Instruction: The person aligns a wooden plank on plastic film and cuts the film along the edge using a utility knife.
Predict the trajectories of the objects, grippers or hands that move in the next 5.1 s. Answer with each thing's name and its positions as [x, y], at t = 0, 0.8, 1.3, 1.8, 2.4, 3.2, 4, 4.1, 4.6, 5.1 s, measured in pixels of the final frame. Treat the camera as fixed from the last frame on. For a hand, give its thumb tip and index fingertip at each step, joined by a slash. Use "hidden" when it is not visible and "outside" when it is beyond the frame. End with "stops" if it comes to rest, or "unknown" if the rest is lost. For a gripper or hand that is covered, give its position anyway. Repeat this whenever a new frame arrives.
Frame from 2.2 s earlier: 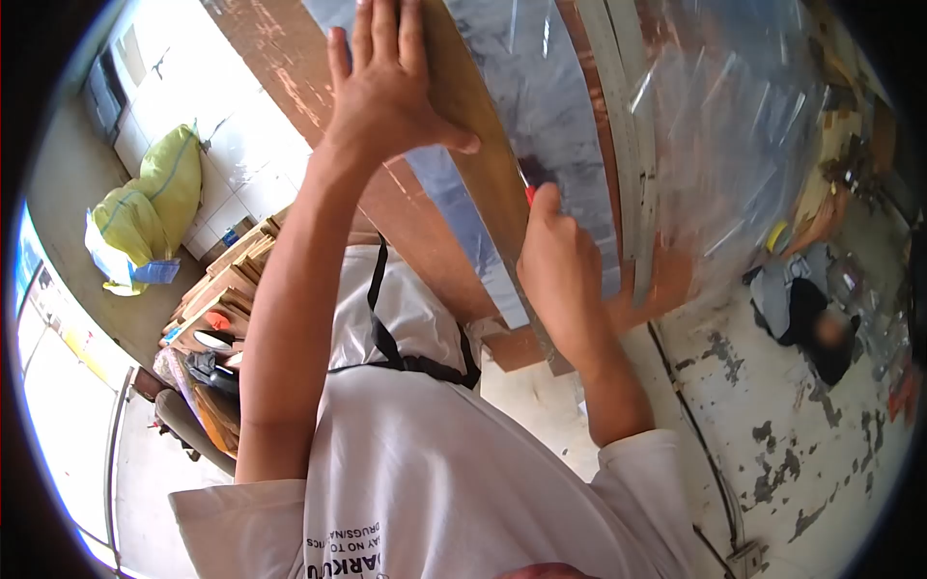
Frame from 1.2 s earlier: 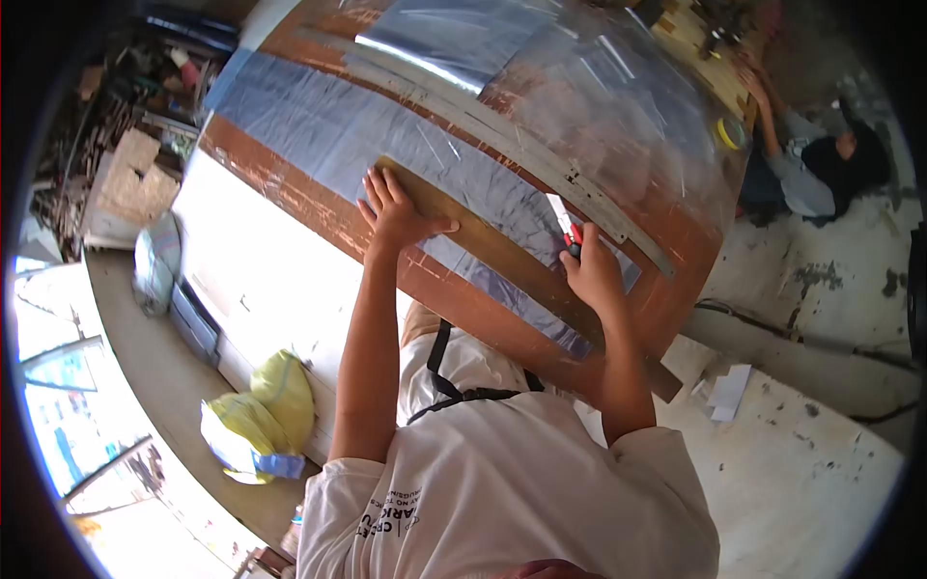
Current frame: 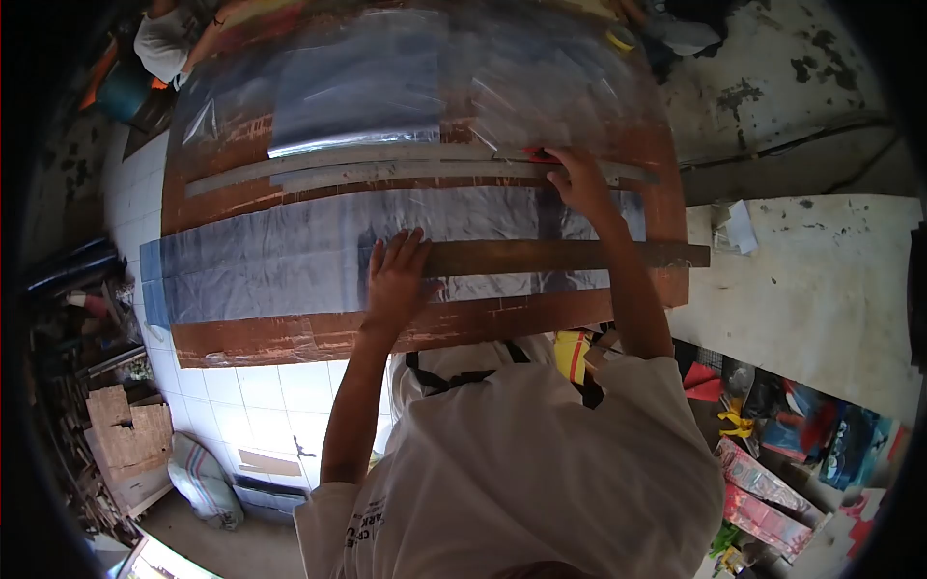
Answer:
long brown wooden plank: [558, 256] [553, 241] [517, 180] [498, 174] [514, 170] stops
left hand: [436, 285]/[427, 242] [412, 257]/[423, 198] [382, 206]/[391, 147] [367, 191]/[370, 148] [515, 300]/[526, 249] [505, 289]/[511, 248] [501, 276]/[510, 245] [504, 280]/[512, 249] [508, 279]/[513, 253] [511, 286]/[512, 257]
right hand: [548, 175]/[545, 149] [646, 273]/[644, 234] [650, 213]/[639, 178] [633, 200]/[617, 163] [553, 296]/[539, 288] [544, 305]/[545, 291] [545, 204]/[549, 206] [546, 206]/[549, 207] [543, 210]/[548, 210] [561, 154]/[552, 141]

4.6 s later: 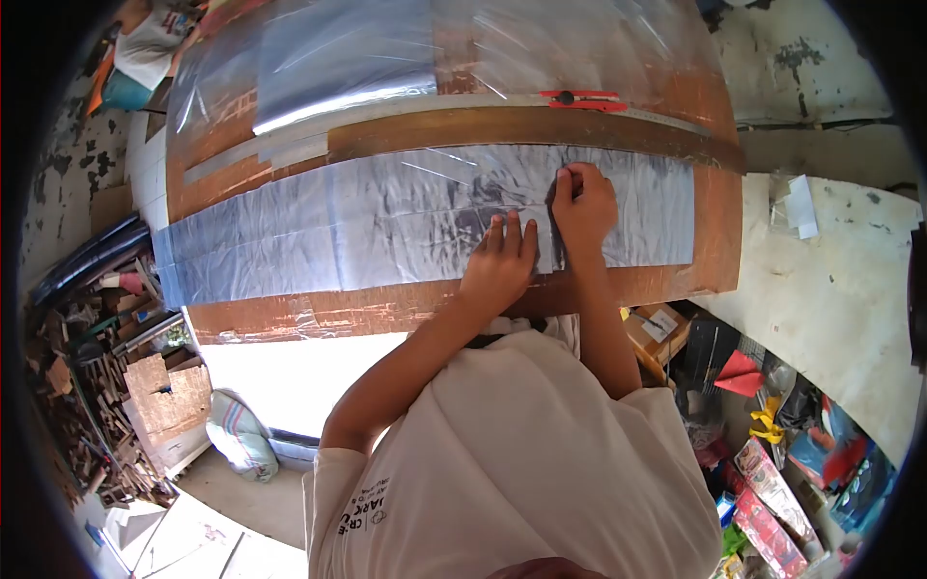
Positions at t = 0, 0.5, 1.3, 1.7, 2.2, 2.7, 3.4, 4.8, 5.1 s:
red utility knife: [579, 100] [577, 98] [574, 156] [534, 202] [540, 201] [546, 201] [564, 201] [586, 171] [586, 171]
long bluish plastic film sheet: [427, 217] [427, 217] [427, 217] [427, 217] [427, 217] [427, 217] [427, 217] [442, 203] [445, 200]
left hand: [522, 255]/[528, 223] [526, 262]/[526, 229] [461, 225]/[422, 219] [463, 224]/[435, 208] [463, 226]/[434, 209] [462, 224]/[434, 206] [462, 225]/[432, 210] [523, 256]/[526, 230] [530, 252]/[532, 228]
right hand: [566, 172]/[571, 171] [587, 102]/[576, 86] [584, 185]/[561, 151] [573, 218]/[518, 207] [570, 214]/[508, 211] [594, 211]/[532, 208] [619, 211]/[559, 208] [587, 190]/[584, 174] [588, 188]/[584, 172]

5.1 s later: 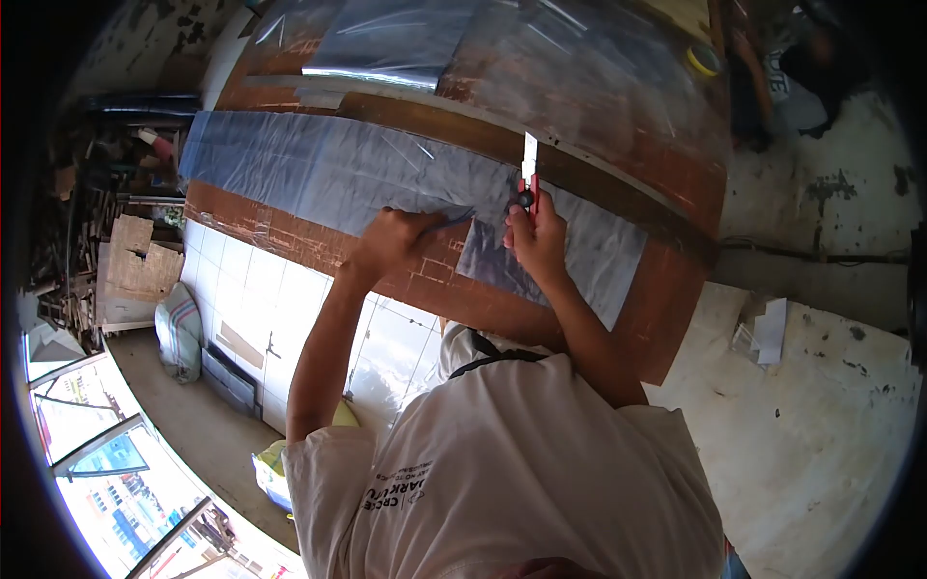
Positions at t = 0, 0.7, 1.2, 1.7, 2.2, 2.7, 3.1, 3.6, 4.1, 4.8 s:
red utility knife: [527, 197] [497, 184] [459, 204] [485, 214] [512, 222] [504, 213] [481, 211] [442, 196] [484, 213] [505, 221]
long bluish plastic film sheet: [398, 177] [355, 186] stops
left hand: [435, 238]/[445, 218] [428, 205]/[383, 195] [418, 216]/[393, 187] [415, 219]/[393, 188] [418, 218]/[397, 186] [413, 216]/[393, 186] [412, 217]/[390, 187] [413, 217]/[385, 194] [415, 218]/[395, 186] [417, 215]/[395, 185]
right hand: [514, 206]/[518, 193] [490, 203]/[489, 184] [480, 219]/[465, 198] [503, 227]/[497, 214] [527, 234]/[519, 219] [512, 229]/[513, 216] [506, 224]/[497, 212] [455, 210]/[453, 196] [498, 227]/[491, 213] [525, 228]/[520, 217]

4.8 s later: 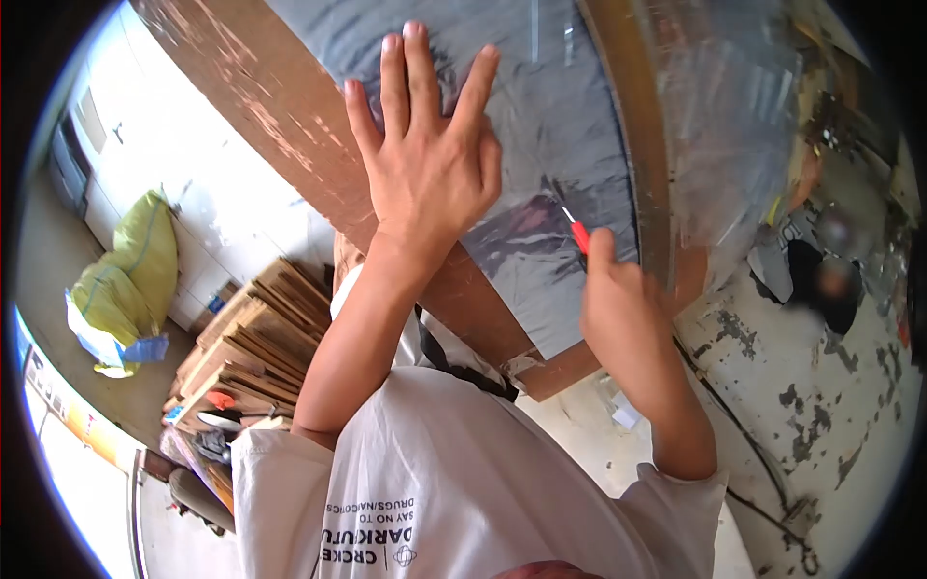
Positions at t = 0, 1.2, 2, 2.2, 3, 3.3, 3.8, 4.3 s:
red utility knife: [582, 239] [645, 292] [584, 358] [569, 356] [627, 288] [638, 263] [660, 286] [631, 266]
long bluish plastic film sheet: [471, 36] [481, 59] [482, 45] [474, 48] [476, 24] outside outside [575, 74]
left hand: [479, 125]/[496, 52] [485, 213]/[545, 215] [486, 222]/[552, 223] [481, 234]/[533, 219] [494, 253]/[518, 247] [522, 273]/[557, 275] [519, 266]/[534, 266] [477, 237]/[505, 211]
right hand: [603, 277]/[608, 259] [605, 251]/[606, 249] [555, 352]/[550, 307] [540, 362]/[529, 305] [580, 315]/[589, 320] [605, 284]/[605, 291] [613, 303]/[629, 272] [581, 245]/[616, 238]

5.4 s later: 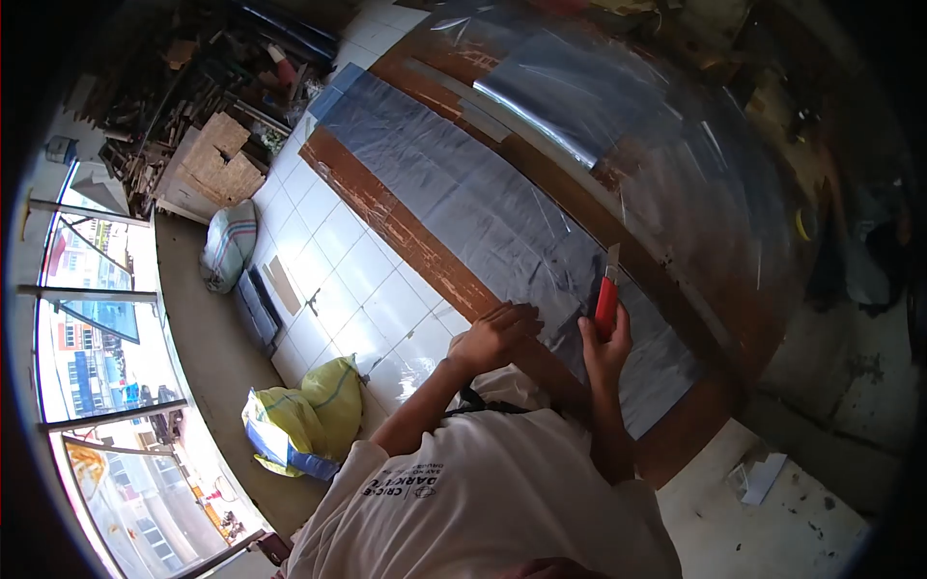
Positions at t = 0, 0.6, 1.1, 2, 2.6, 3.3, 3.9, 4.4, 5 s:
red utility knife: [607, 305] [625, 322] stops
long bluish plastic film sheet: [492, 224] [464, 220] [419, 160] [407, 150] [466, 182] [443, 178] [478, 211] [480, 208] [505, 233]
left hand: [526, 339]/[538, 326] [455, 315]/[457, 308] [399, 189]/[399, 166] [370, 127]/[379, 117] [326, 107]/[314, 118] [324, 113]/[325, 113] [328, 119]/[327, 119] [328, 111]/[328, 115] [325, 123]/[315, 118]
right hand: [584, 319]/[611, 297] [594, 334]/[621, 319] [554, 265]/[578, 261] [427, 182]/[441, 160] [390, 167]/[403, 142] [543, 310]/[562, 308] [566, 343]/[591, 371] [576, 347]/[600, 375] [563, 343]/[571, 342]

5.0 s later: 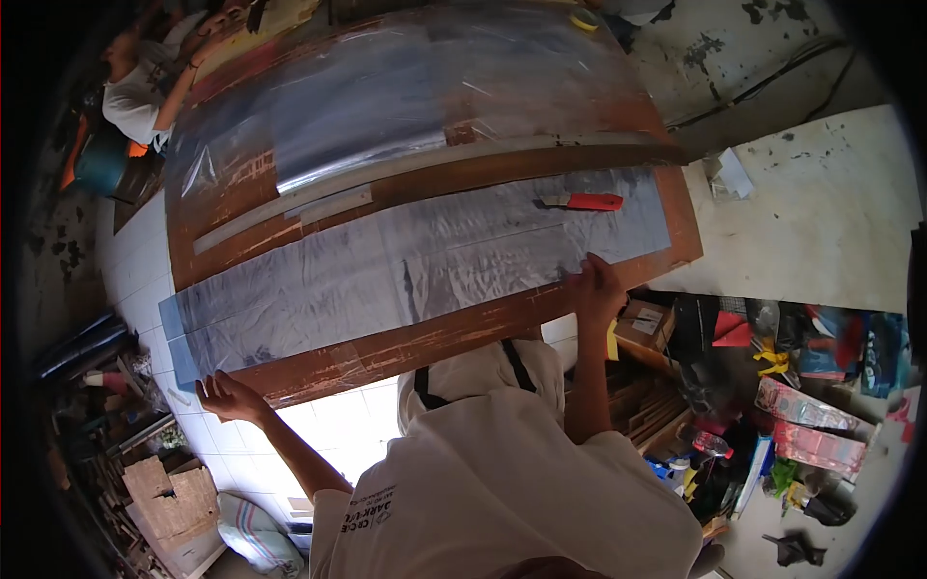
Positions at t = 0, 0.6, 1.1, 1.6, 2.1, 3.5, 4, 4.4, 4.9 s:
long brown wooden plank: [536, 162] [543, 164] [529, 167] [536, 158] [530, 157] [436, 166] [454, 168] [472, 166] [472, 166]
left hand: [214, 372]/[200, 381] [393, 305]/[381, 296] [474, 275]/[474, 264] [524, 203]/[511, 195] [515, 164]/[515, 160] [341, 246]/[325, 233] [453, 339]/[440, 326] [494, 292]/[481, 282] [458, 234]/[447, 217]
right hand: [588, 260]/[586, 255] [654, 166]/[651, 148] [666, 168]/[650, 142] [671, 159]/[657, 130] [682, 165]/[679, 140] [551, 161]/[534, 129] [550, 165]/[537, 138] [509, 199]/[498, 183] [480, 198]/[479, 193]

